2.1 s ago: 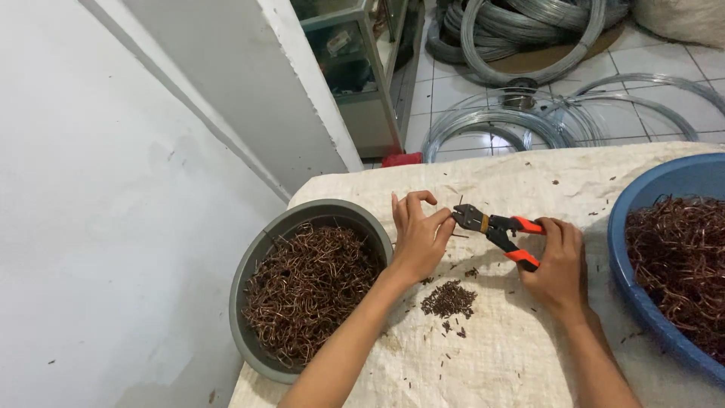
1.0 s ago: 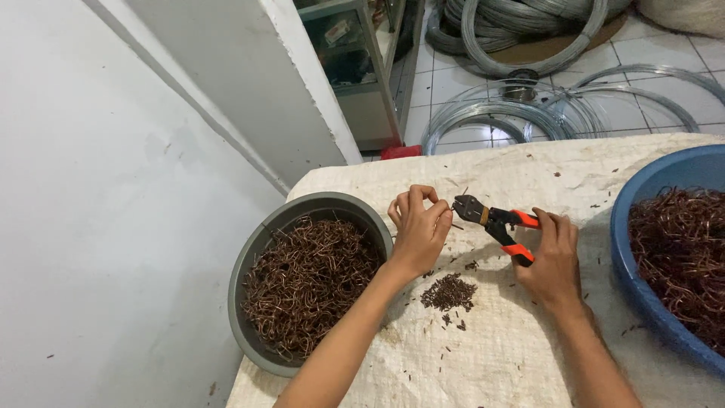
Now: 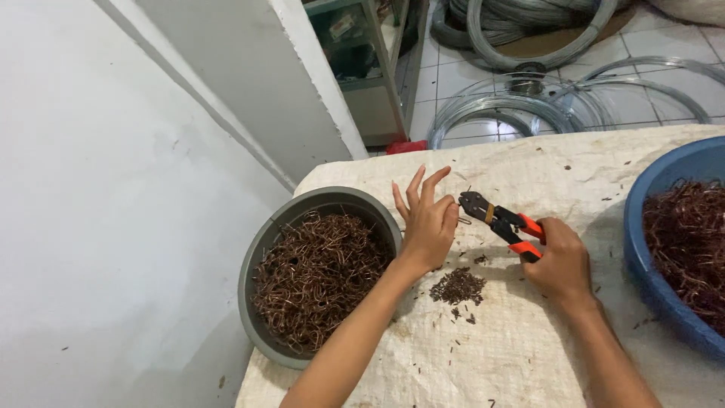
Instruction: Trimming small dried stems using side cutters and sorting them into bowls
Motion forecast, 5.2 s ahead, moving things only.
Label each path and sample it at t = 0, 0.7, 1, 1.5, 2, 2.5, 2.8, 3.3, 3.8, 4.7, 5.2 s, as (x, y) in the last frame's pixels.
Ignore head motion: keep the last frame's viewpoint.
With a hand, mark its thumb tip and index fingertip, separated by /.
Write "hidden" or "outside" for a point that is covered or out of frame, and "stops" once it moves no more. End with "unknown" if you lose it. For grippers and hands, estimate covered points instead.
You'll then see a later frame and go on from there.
orange and black side cutters: (504, 222) (506, 223) (508, 237) (510, 245) stops
thin bent brown stem: (462, 220) (465, 221) (492, 222) (547, 223) (616, 225) hidden hidden hidden hidden hidden hidden
left hand: (456, 202)/(451, 219) (455, 210)/(458, 226) (453, 210)/(452, 220) (469, 217)/(463, 226) (575, 263)/(574, 218) (626, 302)/(627, 239) (530, 270)/(522, 206) (351, 240)/(346, 226) (343, 237)/(345, 228) (339, 220)/(335, 224) (343, 224)/(339, 235)
right hand: (526, 254)/(535, 229) (527, 247)/(539, 237) (530, 275)/(557, 241) (474, 251)/(476, 231) (634, 244)/(642, 228) (664, 276)/(673, 245) (555, 277)/(565, 260) (427, 289)/(433, 270) (360, 237)/(354, 235) (359, 244)/(358, 230) (355, 241)/(359, 225)

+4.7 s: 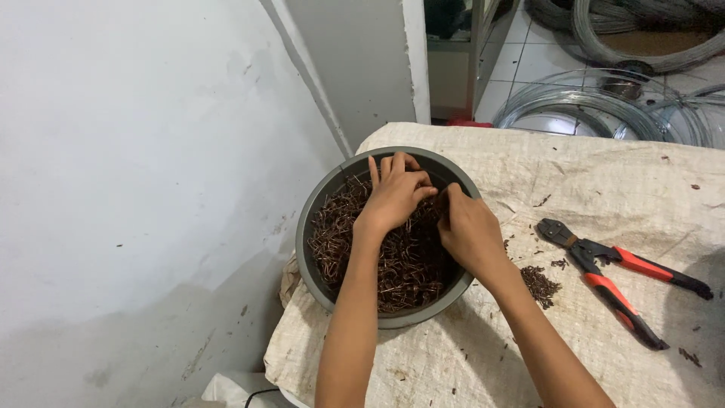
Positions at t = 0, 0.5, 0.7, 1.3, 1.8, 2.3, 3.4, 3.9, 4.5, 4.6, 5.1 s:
thin bent brown stem: hidden hidden hidden (554, 216) (598, 240) (555, 244) hidden hidden hidden hidden hidden
thin bent brown stem: hidden hidden hidden hidden hidden hidden hidden hidden (453, 222) (477, 215) (577, 238)
left hand: (432, 190)/(424, 193) (431, 195)/(421, 206) (435, 196)/(423, 208) (554, 220)/(527, 223) (592, 251)/(580, 236) (493, 190)/(476, 183) (426, 213)/(423, 195) (423, 218)/(423, 200) (430, 210)/(426, 207) (442, 206)/(438, 205) (553, 238)/(548, 226)
right hand: (445, 221)/(449, 206) (443, 217)/(451, 201) (445, 210)/(446, 199) (552, 221)/(563, 210) (609, 240)/(627, 212) (548, 243)/(560, 218) (452, 250)/(446, 242) (443, 250)/(437, 242) (467, 219)/(459, 214) (499, 217)/(490, 213) (593, 250)/(600, 244)

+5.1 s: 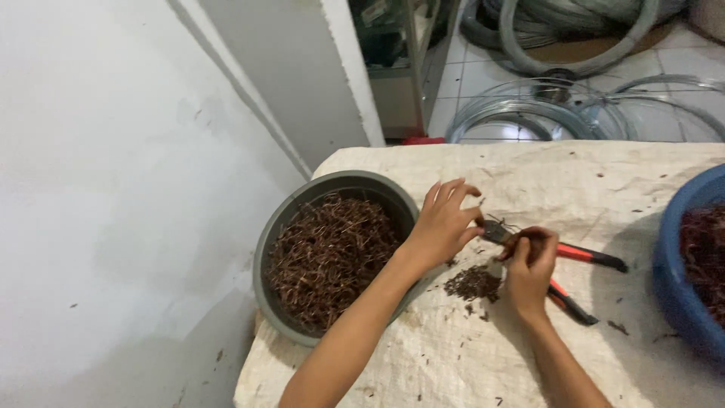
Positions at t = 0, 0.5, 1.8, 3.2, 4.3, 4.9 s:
orange and black side cutters: (548, 253) (548, 253) (548, 253) (532, 253) (539, 241) (535, 238)
left hand: (481, 233)/(475, 223) (493, 230)/(489, 222) (504, 240)/(492, 234) (502, 250)/(492, 243) (498, 233)/(486, 235) (495, 233)/(484, 233)
right hand: (519, 238)/(523, 232) (514, 242)/(517, 236) (497, 245)/(501, 242) (542, 292)/(565, 244) (549, 268)/(559, 286) (551, 273)/(563, 268)

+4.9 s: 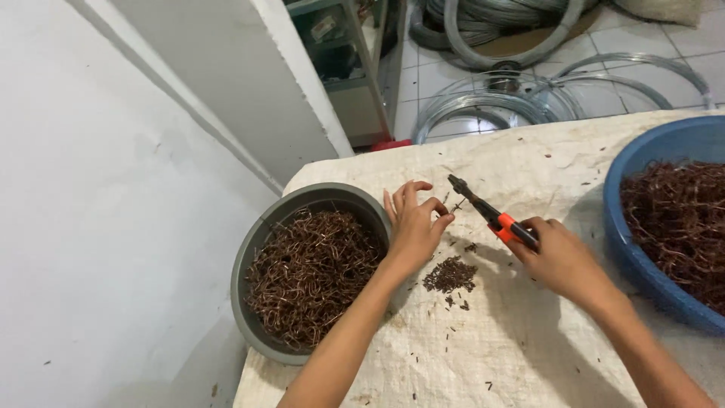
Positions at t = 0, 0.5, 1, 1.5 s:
orange and black side cutters: (494, 216) (502, 215) (498, 199) (496, 206)
thin bent brown stem: (454, 211) (454, 209) (451, 204) (448, 192)
left hand: (453, 217)/(445, 219) (452, 214)/(443, 218) (451, 209)/(440, 212) (448, 197)/(438, 203)
right hand: (512, 247)/(522, 240) (518, 242)/(529, 262) (507, 241)/(521, 205) (514, 241)/(523, 204)

